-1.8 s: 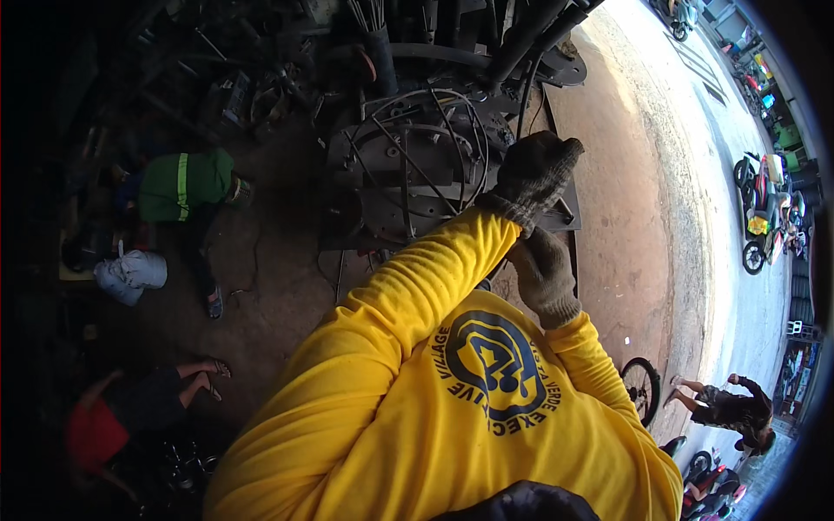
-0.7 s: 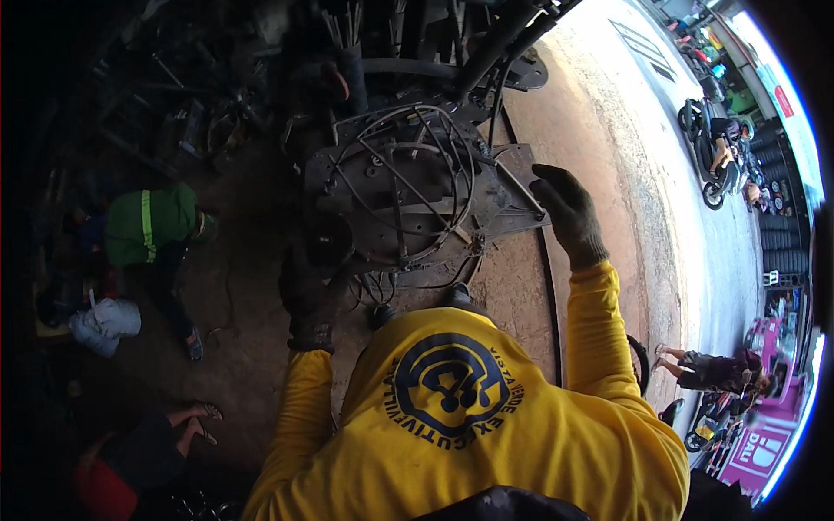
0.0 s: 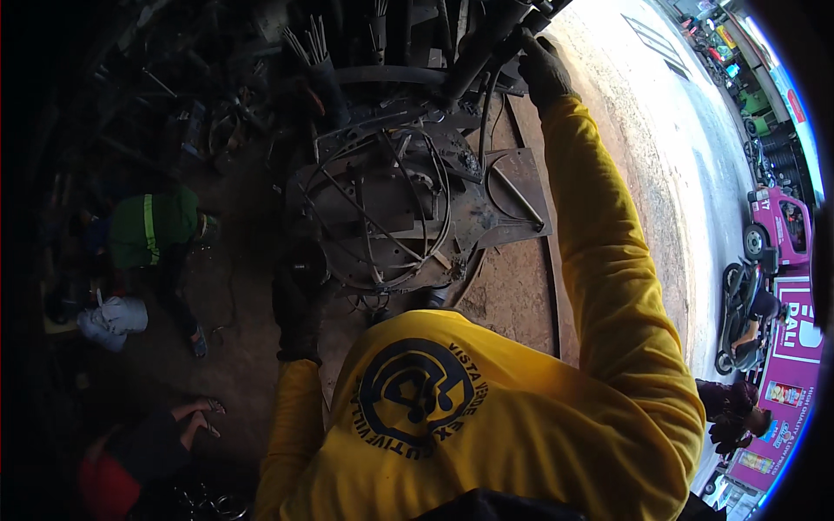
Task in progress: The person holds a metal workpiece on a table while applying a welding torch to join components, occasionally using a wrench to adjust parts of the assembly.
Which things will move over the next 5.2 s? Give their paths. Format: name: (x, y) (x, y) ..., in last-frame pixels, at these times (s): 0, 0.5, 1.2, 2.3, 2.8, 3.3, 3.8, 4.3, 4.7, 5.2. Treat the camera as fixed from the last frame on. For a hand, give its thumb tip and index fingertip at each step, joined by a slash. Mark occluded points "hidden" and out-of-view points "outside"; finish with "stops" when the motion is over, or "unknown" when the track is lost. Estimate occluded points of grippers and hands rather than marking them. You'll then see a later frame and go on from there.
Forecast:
welding electrode holder with rod: (521, 34) (565, 31) (566, 278) (557, 259) (549, 258) (518, 266) (490, 271) (498, 278) (526, 282) (566, 276)
left hand: (333, 281)/(292, 254) (329, 282)/(299, 257) (338, 276)/(300, 240) (336, 276)/(298, 239) (337, 278)/(295, 240) (340, 276)/(300, 248) (272, 285)/(270, 261) (290, 294)/(288, 276) (305, 282)/(285, 255) (333, 273)/(298, 245)
right hand: (519, 32)/(517, 39) outside (559, 296)/(565, 283) (553, 273)/(558, 262) (559, 270)/(556, 263) (567, 264)/(567, 272) (552, 256)/(554, 265) (548, 267)/(551, 266) (547, 272)/(550, 267) (569, 267)/(564, 268)

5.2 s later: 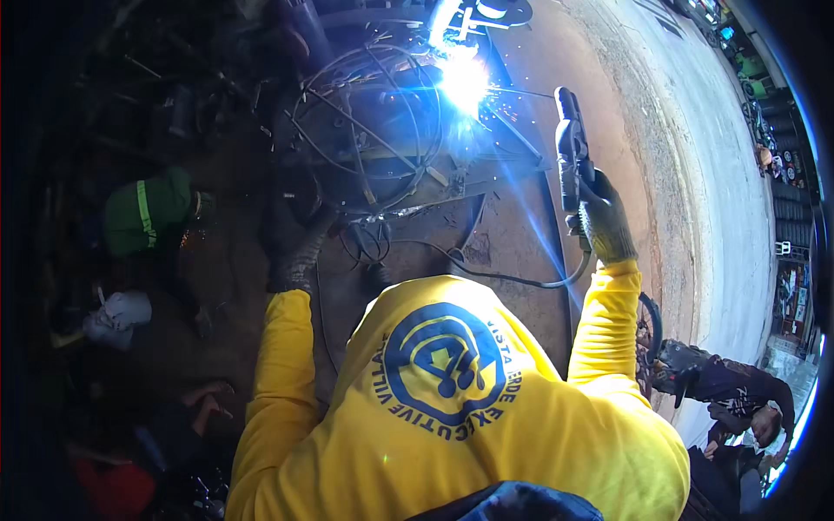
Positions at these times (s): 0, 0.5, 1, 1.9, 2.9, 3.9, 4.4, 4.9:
welding electrode holder with rod: (572, 146) (579, 156) (589, 213) (566, 283) (569, 259) (575, 294) (586, 286) (595, 265)
round metal disc with bolt: (294, 194) (293, 195) (286, 198) (273, 186) (273, 198) (479, 156) (475, 125) (485, 115)
left hand: (329, 204)/(291, 180) (330, 210)/(290, 180) (313, 223)/(291, 183) (277, 192)/(269, 171) (269, 200)/(267, 190) (462, 157)/(451, 123) (456, 128)/(444, 97) (476, 150)/(457, 97)
right hand: (574, 172)/(569, 178) (578, 181)/(573, 183) (568, 239)/(572, 211) (531, 316)/(549, 274) (551, 282)/(553, 256) (558, 312)/(566, 292) (570, 304)/(576, 283) (581, 284)/(584, 264)

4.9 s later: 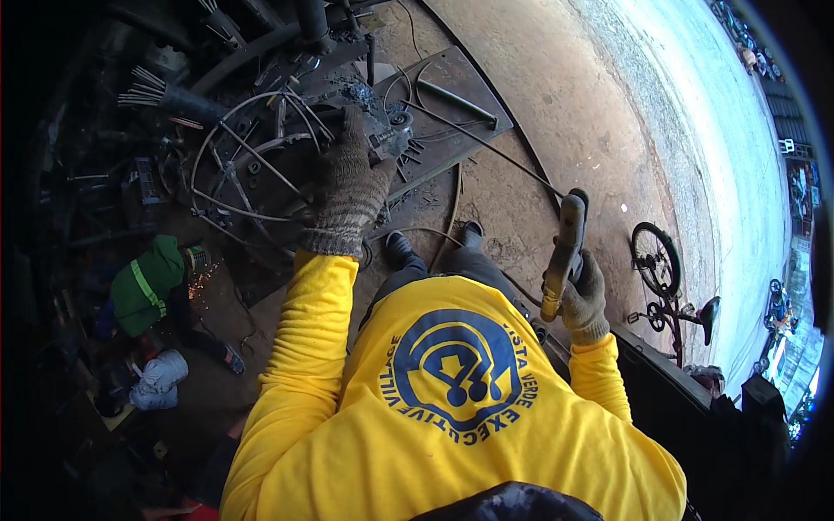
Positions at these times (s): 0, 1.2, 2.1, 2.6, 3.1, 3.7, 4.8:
welding electrode holder with rod: (567, 250) (568, 223) (565, 226) (566, 226) (579, 205) (511, 133) (509, 136)
left hand: (392, 162)/(352, 110) (399, 166)/(352, 115) (397, 166)/(351, 114) (398, 165)/(354, 112) (396, 167)/(353, 114) (398, 167)/(355, 115) (391, 161)/(378, 134)
right hand: (550, 280)/(557, 248) (567, 251)/(563, 220) (565, 253)/(565, 218) (573, 257)/(570, 215) (576, 240)/(577, 204) (519, 159)/(518, 150) (522, 170)/(525, 163)

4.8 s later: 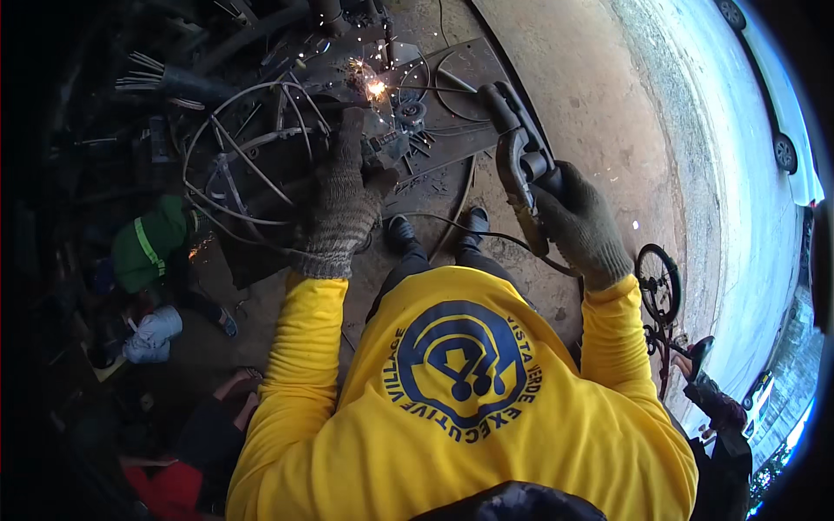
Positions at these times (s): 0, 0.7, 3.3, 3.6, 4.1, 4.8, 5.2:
welding electrode holder with rod: (520, 156) (556, 184) (577, 256) (571, 258) (570, 259) (569, 256) (594, 251)
left hand: (390, 168)/(380, 138) (395, 175)/(355, 107) (382, 174)/(348, 108) (389, 175)/(348, 112) (390, 177)/(349, 114) (393, 174)/(350, 114) (382, 169)/(353, 108)
right hand: (528, 198)/(533, 187) (552, 223)/(555, 198) (569, 295)/(576, 257) (563, 297)/(571, 258) (564, 296)/(571, 258) (565, 295)/(571, 255) (580, 274)/(580, 245)

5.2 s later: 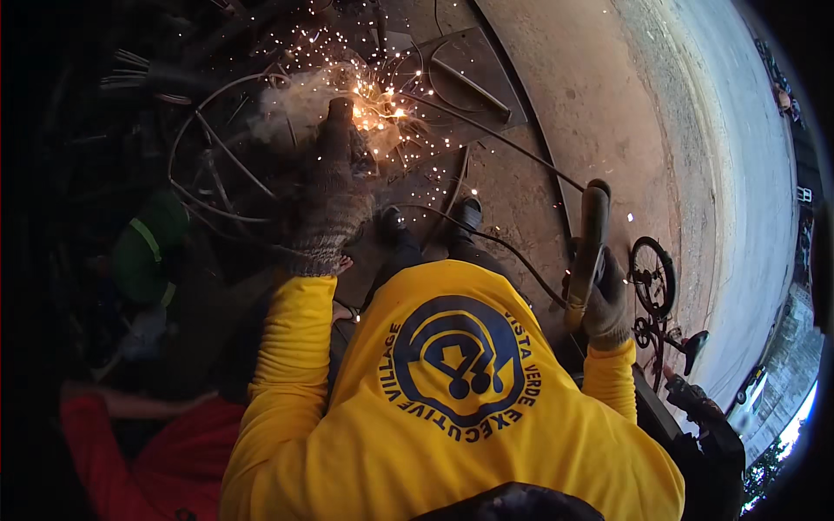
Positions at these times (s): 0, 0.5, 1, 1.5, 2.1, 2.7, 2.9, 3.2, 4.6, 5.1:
welding electrode holder with rod: (589, 251) (595, 234) (603, 181) (584, 148) (579, 136) (567, 157) (570, 158) (575, 160) (566, 153) (581, 179)
round metal disc with bolt: (358, 135) (355, 135) (319, 164) (228, 239) (160, 389) (156, 419) (154, 419) (153, 417) (152, 387) (272, 255)
left hand: (375, 168)/(346, 106) (379, 158)/(336, 107) (340, 186)/(287, 140) (267, 269)/(195, 254) (190, 379)/(144, 412) (177, 413)/(143, 433) (176, 416)/(142, 433) (175, 412)/(141, 430) (171, 382)/(138, 400) (285, 270)/(234, 241)
right hand: (574, 275)/(575, 245) (582, 256)/(583, 230) (596, 204)/(588, 181) (584, 170)/(572, 148) (580, 159)/(562, 134) (566, 185)/(549, 152) (569, 188)/(552, 155) (571, 190)/(555, 157) (565, 183)/(549, 147) (577, 202)/(566, 172)

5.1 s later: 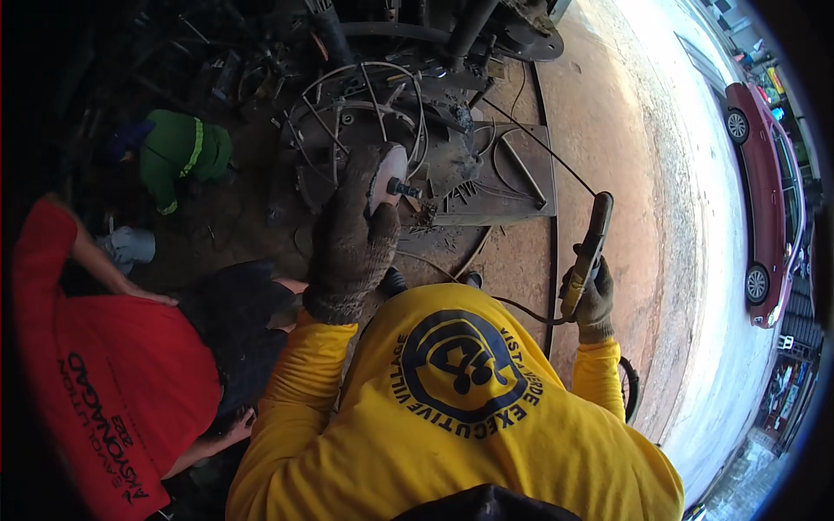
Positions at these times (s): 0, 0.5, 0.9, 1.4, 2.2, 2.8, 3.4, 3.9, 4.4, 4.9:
welding electrode holder with rod: (589, 251) (579, 294) (574, 301) (571, 303) (569, 302) (570, 301) (569, 300) (568, 299) stops
round metal disc with bolt: (388, 180) (444, 151) (441, 152) (444, 154) (444, 154) (446, 155) (446, 154) (448, 154) (448, 154) hidden
left hand: (388, 197)/(370, 153) (447, 167)/(446, 131) (446, 171)/(446, 133) (455, 176)/(448, 135) (456, 177)/(450, 135) (455, 184)/(448, 137) (455, 183)/(449, 136) stops
right hand: (583, 265)/(578, 246) (569, 306)/(573, 289) (564, 318)/(569, 300) (562, 320)/(565, 306) (561, 322)/(567, 302) (561, 323)/(567, 301) (560, 322)/(566, 300) (560, 320)/(566, 299) stops

